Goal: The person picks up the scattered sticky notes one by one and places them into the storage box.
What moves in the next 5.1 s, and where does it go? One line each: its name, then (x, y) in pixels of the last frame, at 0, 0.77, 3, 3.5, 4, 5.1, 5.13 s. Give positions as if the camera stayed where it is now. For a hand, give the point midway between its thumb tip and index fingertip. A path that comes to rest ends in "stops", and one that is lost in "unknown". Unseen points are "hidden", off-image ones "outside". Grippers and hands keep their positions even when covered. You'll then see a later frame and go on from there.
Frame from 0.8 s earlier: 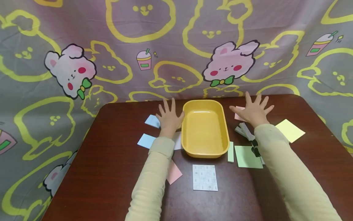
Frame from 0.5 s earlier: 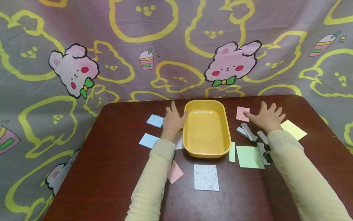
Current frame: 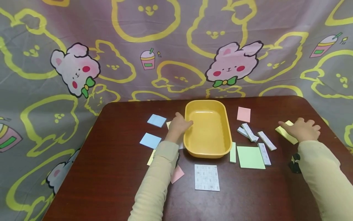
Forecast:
large yellow sticky note pad: (287, 133) (287, 133) hidden hidden (287, 125) (213, 103) (212, 104)
right hand: (292, 123) (310, 131) unknown

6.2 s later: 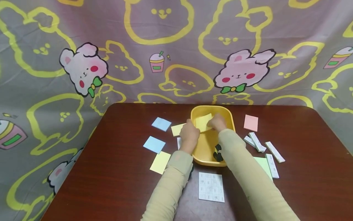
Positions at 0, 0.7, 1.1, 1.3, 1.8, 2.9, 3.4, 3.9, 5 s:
right hand: (211, 126) (212, 129) (212, 130) (212, 130) (213, 122) (257, 150) (263, 168) (263, 167) (266, 166)

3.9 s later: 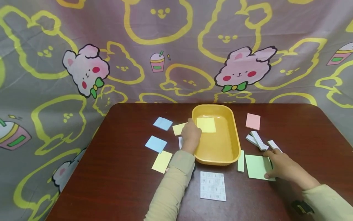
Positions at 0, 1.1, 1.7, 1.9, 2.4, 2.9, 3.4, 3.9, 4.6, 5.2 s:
large green sticky note pad: (259, 168) (263, 167) (264, 170) (264, 162) (255, 138) (238, 120) (223, 113) (214, 114) (205, 120) (205, 122)
right hand: (265, 166) (269, 165) (271, 170) (272, 163) (263, 137) (244, 120) (227, 112) (218, 114) (209, 122) (212, 125)

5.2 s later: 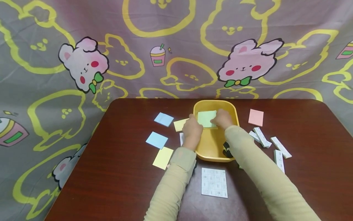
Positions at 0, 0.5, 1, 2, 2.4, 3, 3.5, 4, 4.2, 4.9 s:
right hand: (214, 122) (214, 123) (215, 123) (222, 114) (222, 115) (220, 144) (224, 171) (221, 185) (222, 186) (222, 189)

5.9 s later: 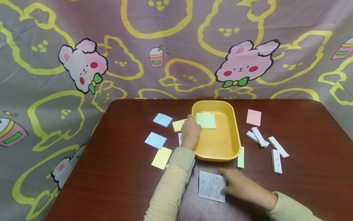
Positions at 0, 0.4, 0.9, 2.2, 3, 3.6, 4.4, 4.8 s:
white patterned square note pad: (212, 186) (216, 181) (223, 150) (214, 110) (205, 114) (206, 118) (206, 121) (206, 121)
right hand: (219, 188) (223, 183) (229, 154) (222, 108) (211, 112) (211, 119) (212, 124) (212, 124)

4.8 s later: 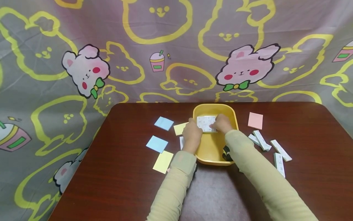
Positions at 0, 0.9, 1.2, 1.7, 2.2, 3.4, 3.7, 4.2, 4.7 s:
right hand: (213, 127) (216, 125) (217, 119) (226, 110) (243, 107) (261, 121) (259, 123) (256, 125) (256, 125)

